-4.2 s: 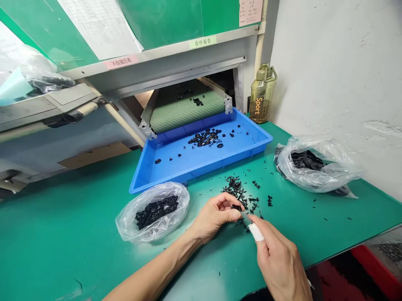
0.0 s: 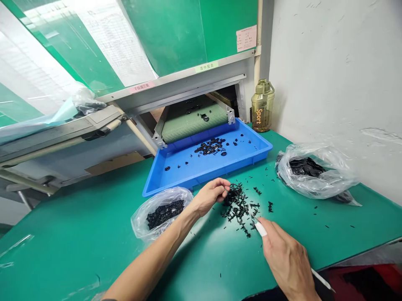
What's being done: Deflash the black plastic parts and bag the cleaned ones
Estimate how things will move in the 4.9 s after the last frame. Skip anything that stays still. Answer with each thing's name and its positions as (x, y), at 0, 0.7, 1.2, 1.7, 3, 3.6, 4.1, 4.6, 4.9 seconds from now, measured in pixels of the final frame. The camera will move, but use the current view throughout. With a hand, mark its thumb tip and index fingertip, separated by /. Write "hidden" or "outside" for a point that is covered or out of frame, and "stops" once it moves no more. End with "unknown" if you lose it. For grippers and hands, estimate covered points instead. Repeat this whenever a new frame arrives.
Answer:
slim metal deflashing knife: (293, 253) (293, 253) (291, 253) (268, 251) (283, 252) (286, 257) (267, 256) (263, 259) (263, 255)
small black plastic part: hidden hidden (230, 197) (234, 213) hidden hidden hidden hidden hidden
small black plastic part: hidden hidden hidden hidden hidden (229, 192) (235, 211) stops
left hand: (224, 187)/(230, 188) (213, 197)/(220, 192) (233, 197)/(232, 194) (236, 217)/(237, 209) (227, 203)/(230, 201) (233, 193)/(234, 193) (235, 211)/(235, 210) (241, 218)/(238, 214) (238, 214)/(237, 213)
right hand: (267, 230)/(258, 219) (267, 231)/(258, 219) (268, 231)/(258, 219) (251, 230)/(245, 221) (261, 227)/(254, 221) (264, 228)/(255, 221) (256, 234)/(246, 224) (251, 234)/(244, 223) (249, 229)/(242, 234)

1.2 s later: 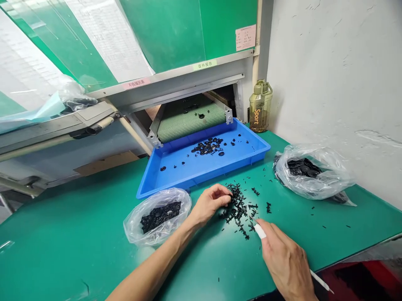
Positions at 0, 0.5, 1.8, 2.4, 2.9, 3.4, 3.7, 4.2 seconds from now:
slim metal deflashing knife: (291, 255) (269, 253) (284, 254) (286, 259) (268, 258) (264, 262) (264, 258) (283, 255)
small black plastic part: (230, 198) (235, 215) hidden hidden hidden hidden hidden hidden
small black plastic part: hidden hidden hidden (228, 193) (235, 212) (237, 217) (236, 215) hidden
left hand: (232, 198)/(231, 195) (236, 218)/(237, 210) (227, 204)/(229, 202) (233, 194)/(234, 194) (236, 212)/(234, 211) (241, 219)/(238, 216) (239, 216)/(237, 214) (227, 208)/(231, 208)
right hand: (268, 233)/(258, 220) (252, 232)/(245, 222) (261, 228)/(254, 222) (264, 229)/(255, 222) (256, 235)/(246, 225) (252, 236)/(244, 224) (250, 230)/(242, 235) (265, 228)/(258, 224)

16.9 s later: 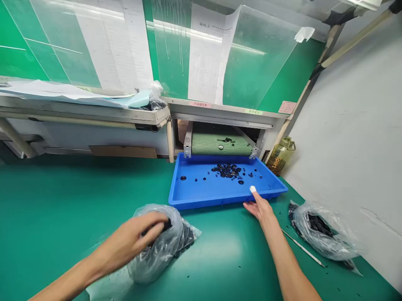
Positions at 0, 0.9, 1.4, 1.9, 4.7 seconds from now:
blue plastic tray: (226, 181) (226, 187) (222, 183) (222, 182) (238, 209)
small clear bag of black parts: (160, 242) (160, 229) stops
batch of round black plastic parts: (228, 171) (228, 175) (232, 170) (233, 170) (237, 188)
left hand: (162, 211)/(168, 208) (213, 158)/(214, 154) (239, 143)/(238, 143) (238, 138)/(235, 135) (159, 202)/(164, 196)
right hand: (252, 190)/(250, 192) (248, 202)/(250, 205) (248, 200)/(247, 208) (249, 198)/(246, 206) (271, 239)/(271, 238)

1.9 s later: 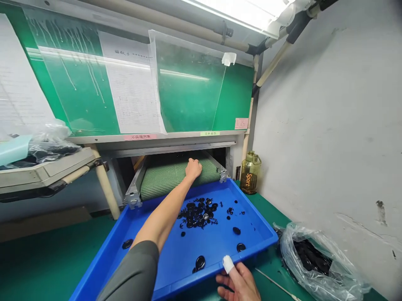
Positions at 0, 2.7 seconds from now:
blue plastic tray: (185, 238) (203, 300)
batch of round black plastic parts: (199, 213) (197, 258)
left hand: (203, 164)/(200, 161) outside
right hand: (223, 256)/(225, 265) outside

